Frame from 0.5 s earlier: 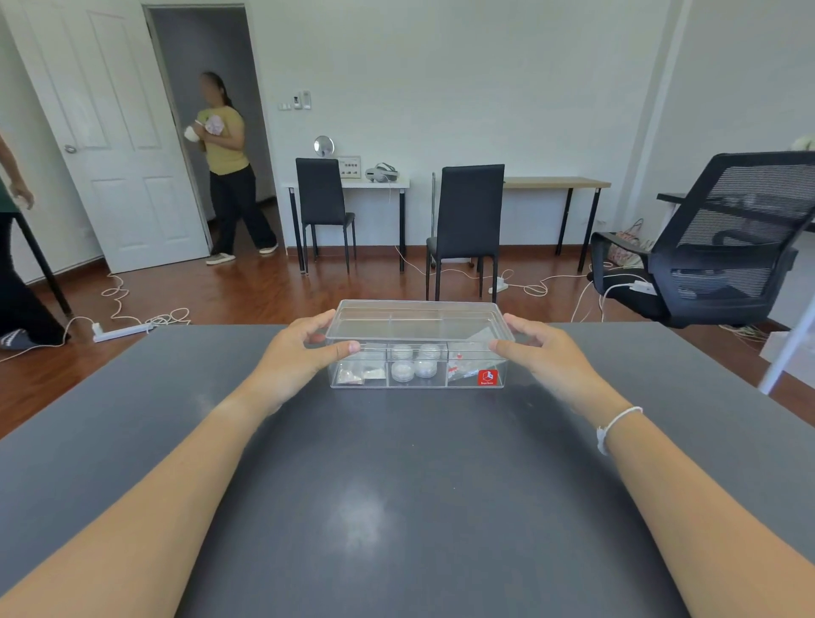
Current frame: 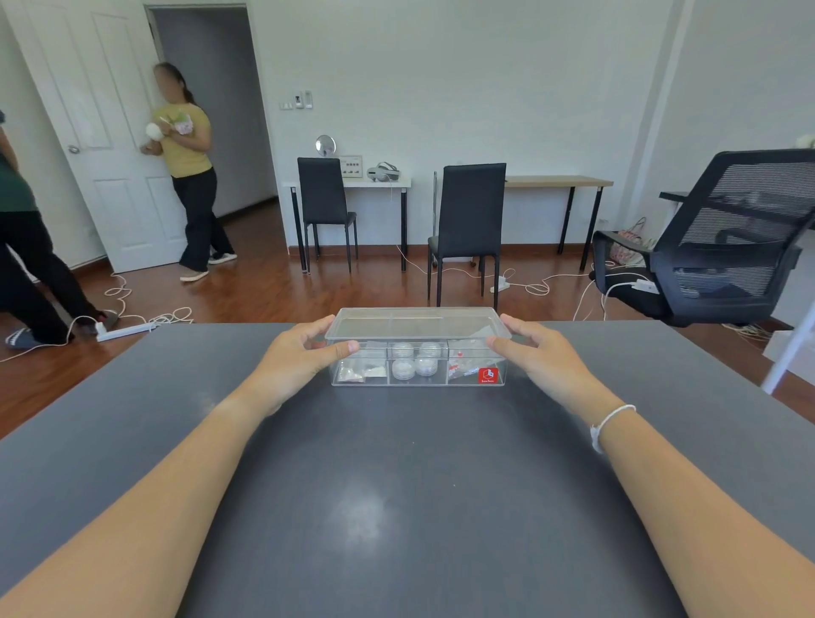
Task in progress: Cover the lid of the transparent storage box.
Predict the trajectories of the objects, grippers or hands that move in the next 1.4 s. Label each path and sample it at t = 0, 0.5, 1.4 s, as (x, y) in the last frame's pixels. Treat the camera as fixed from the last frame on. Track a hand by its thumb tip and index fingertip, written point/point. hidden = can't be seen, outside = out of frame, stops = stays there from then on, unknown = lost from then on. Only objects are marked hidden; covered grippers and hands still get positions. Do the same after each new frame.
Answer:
right hand: (488, 334)/(496, 310) (485, 348)/(496, 312) (486, 354)/(492, 316)

